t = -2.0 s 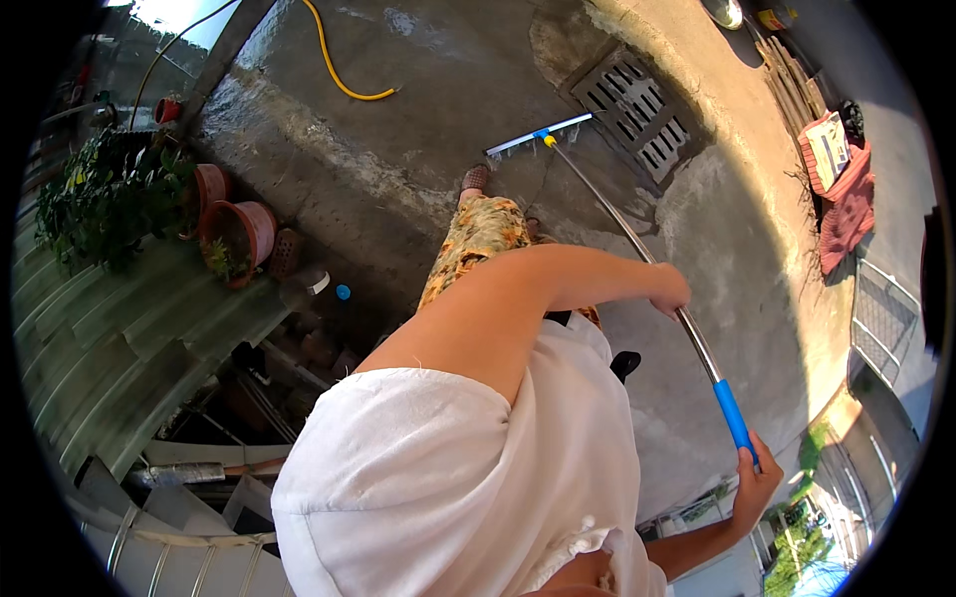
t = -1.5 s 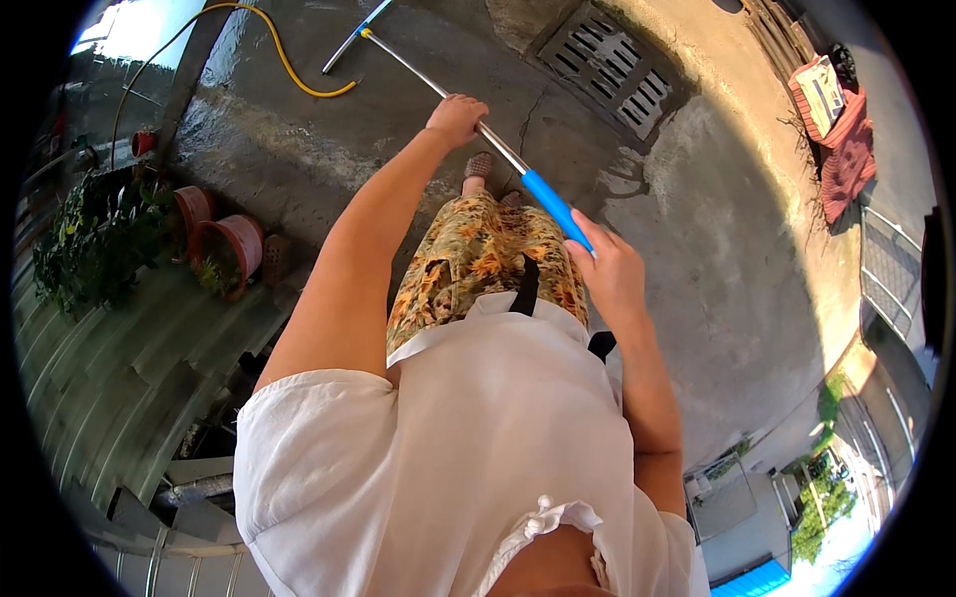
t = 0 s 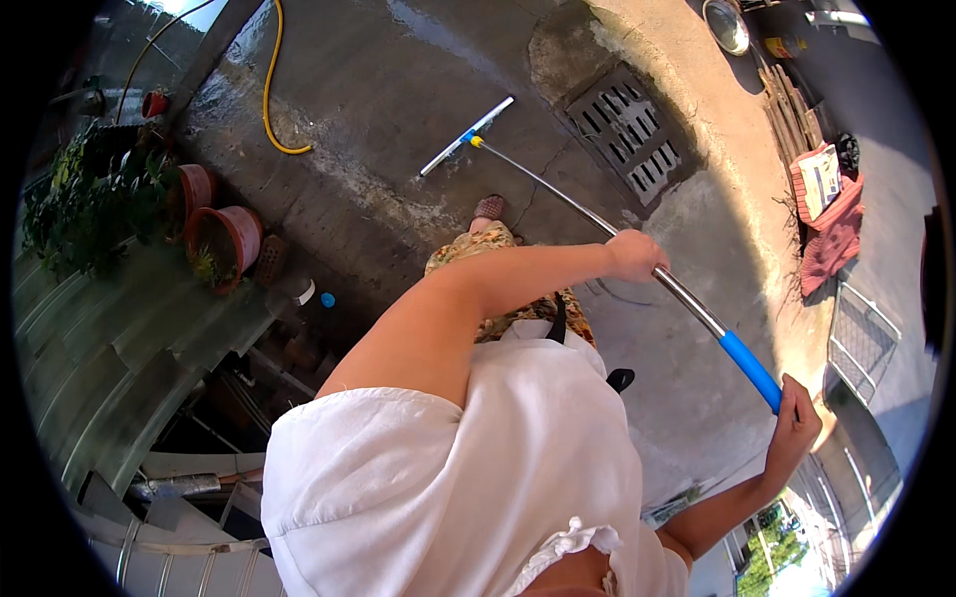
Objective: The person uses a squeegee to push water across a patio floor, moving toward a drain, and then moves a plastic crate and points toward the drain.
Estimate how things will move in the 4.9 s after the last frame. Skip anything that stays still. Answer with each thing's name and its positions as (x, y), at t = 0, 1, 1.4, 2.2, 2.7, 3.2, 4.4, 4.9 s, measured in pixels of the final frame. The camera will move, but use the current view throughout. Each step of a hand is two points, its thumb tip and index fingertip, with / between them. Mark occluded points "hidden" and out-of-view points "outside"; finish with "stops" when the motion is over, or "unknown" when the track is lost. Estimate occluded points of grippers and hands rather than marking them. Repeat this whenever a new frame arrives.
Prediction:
long floor squeegee with blue grip: (600, 222) (507, 186) (630, 248) (584, 244) (523, 205) (514, 165) (293, 169) (265, 242)
left hand: (646, 273)/(656, 270) (556, 223)/(566, 217) (681, 299)/(681, 292) (663, 245)/(659, 233) (603, 190)/(599, 184) (581, 168)/(577, 155) (340, 56)/(330, 55) (305, 166)/(267, 189)
right hand: (787, 385)/(787, 375) (714, 313)/(719, 297) (816, 402)/(822, 383) (809, 327)/(808, 310) (777, 297)/(773, 277) (742, 253)/(734, 237) (128, 15)/outside (76, 315)/(83, 298)

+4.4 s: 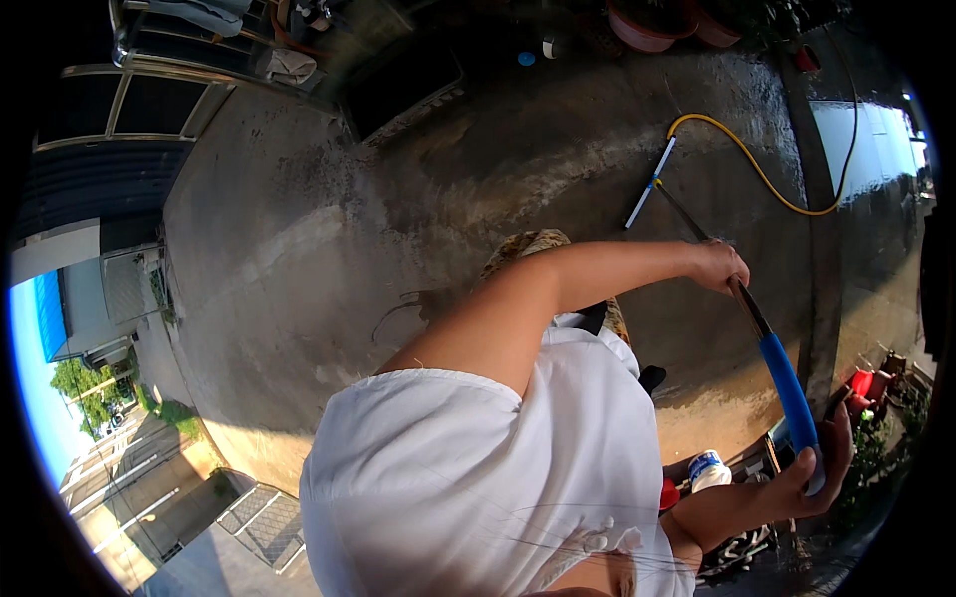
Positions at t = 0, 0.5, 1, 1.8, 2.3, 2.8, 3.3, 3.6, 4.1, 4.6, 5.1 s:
long floor squeegee with blue grip: (702, 236) (684, 189) (592, 94) (470, 91) (447, 156) (408, 161) (367, 114) (356, 103) (366, 115) (326, 75) (361, 122)
left hand: (731, 294)/(737, 286) (689, 218)/(696, 166) (591, 112)/(585, 101) (481, 111)/(486, 104) (473, 159)/(463, 153) (434, 158)/(432, 152) (418, 118)/(411, 114) (421, 117)/(419, 111) (414, 118)/(406, 118) (402, 87)/(404, 84) (408, 126)/(403, 125)
right hand: (816, 446)/(843, 409) (862, 181)/(853, 170) unknown

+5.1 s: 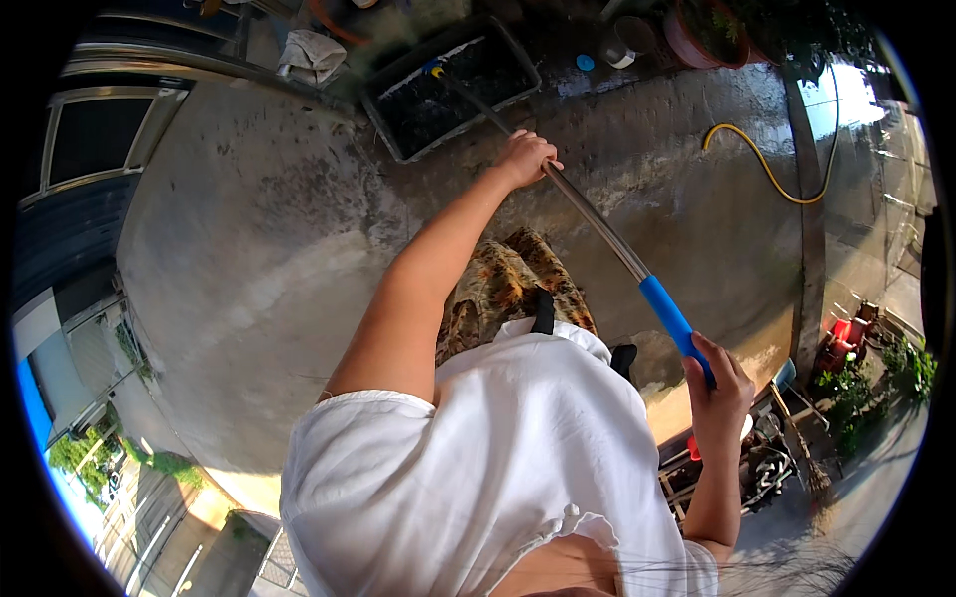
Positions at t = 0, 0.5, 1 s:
long floor squeegee with blue grip: (554, 173) (636, 175) (577, 172)
left hand: (559, 164)/(547, 161) (631, 179)/(629, 169) (577, 168)/(562, 162)
right hand: (694, 359)/(702, 337) (861, 410)/(871, 387) (744, 363)/(756, 348)

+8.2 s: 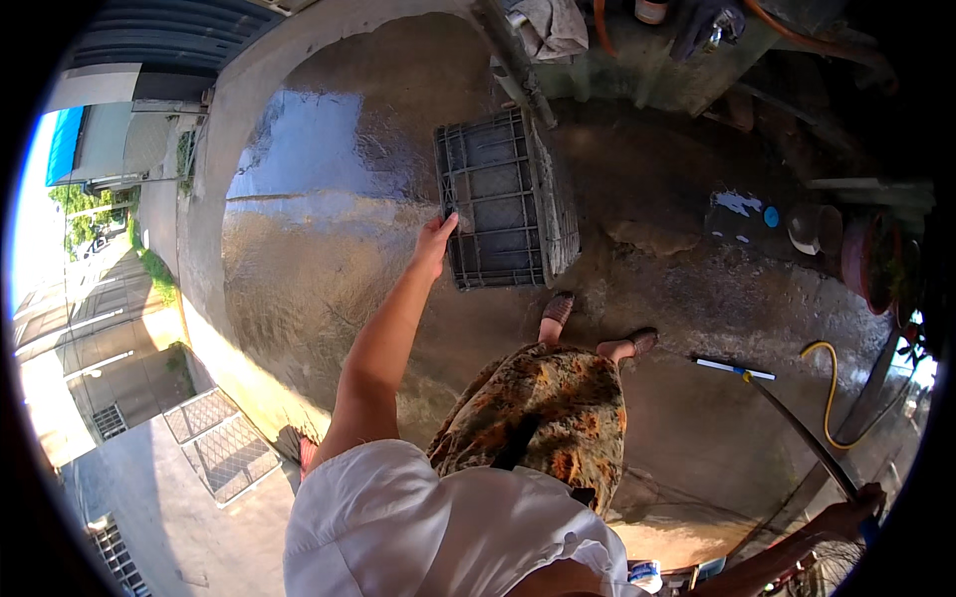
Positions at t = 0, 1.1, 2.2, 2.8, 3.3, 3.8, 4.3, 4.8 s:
long floor squeegee with blue grip: hidden (822, 471) (831, 515) (855, 475) (878, 433) (863, 493) hidden hidden
dark gray plastic crate: (505, 200) (645, 221) (657, 153) (657, 153) (657, 153) (657, 153) (657, 153) hidden
metal faucet handle: (719, 28) (719, 28) (719, 28) (719, 28) (671, 6) (653, 9) hidden hidden
left hand: (450, 215)/(454, 224) (662, 283)/(654, 261) (622, 290)/(613, 262) (666, 121)/(645, 121) (661, 15)/(643, 29) (691, 63)/(683, 72) (832, 275)/(823, 277) (857, 366)/(858, 350)

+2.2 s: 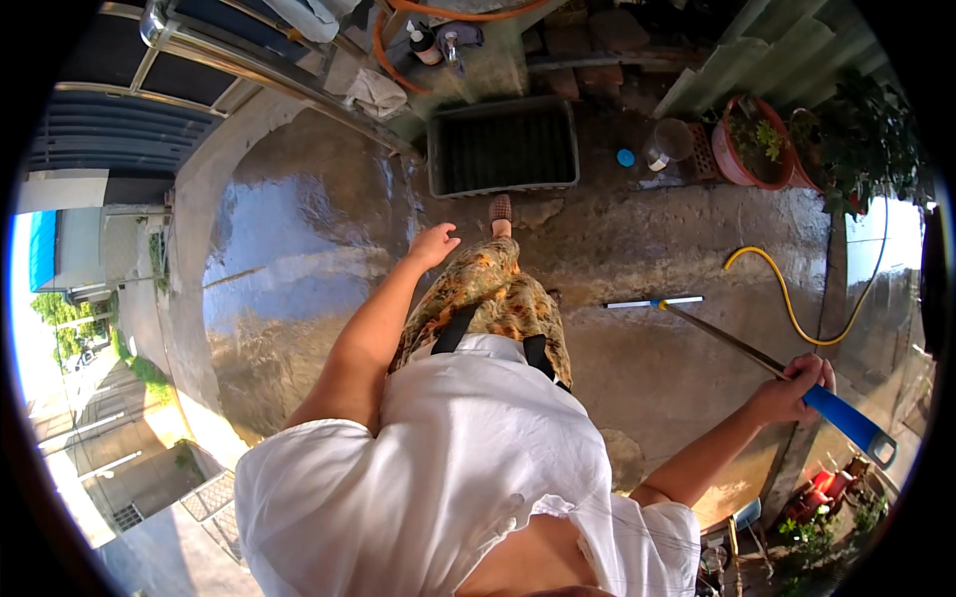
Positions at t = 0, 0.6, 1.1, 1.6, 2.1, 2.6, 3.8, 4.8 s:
long floor squeegee with blue grip: (732, 340) (720, 284) (713, 232) (753, 297) (796, 454) (833, 498) (670, 547) (826, 406)
left hand: (457, 240)/(450, 226) (451, 125)/(445, 131) (444, 57)/(436, 72) (476, 77)/(476, 86) (643, 162)/(637, 167) (742, 228)/(740, 217) (636, 519)/(638, 520) (803, 371)/(802, 366)
right hand: (820, 361)/(822, 362) (800, 301)/(806, 303) (781, 260)/(792, 256) (794, 354)/(806, 355) (815, 502)/(818, 501) (815, 567)/(814, 564) outside (828, 475)/(831, 473)

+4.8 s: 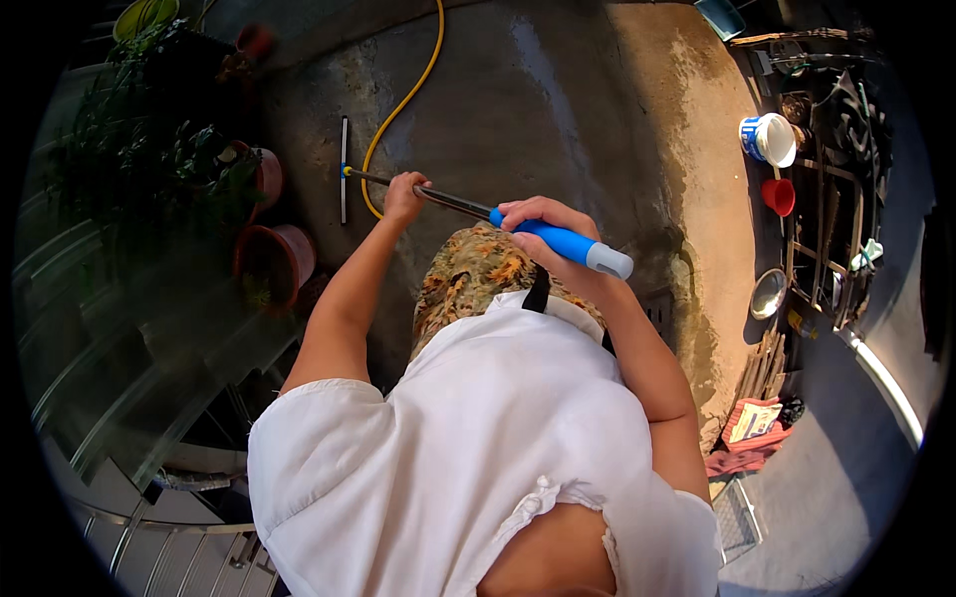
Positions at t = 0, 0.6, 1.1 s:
long floor squeegee with blue grip: (430, 194) (606, 108) (548, 108)
yellow garden hose: (403, 103) (467, 27) outside
left hand: (428, 184)/(423, 184) (614, 114)/(606, 110) (533, 120)/(529, 113)
right hand: (517, 241)/(511, 232) (787, 192)/(770, 135) (752, 110)/(724, 85)

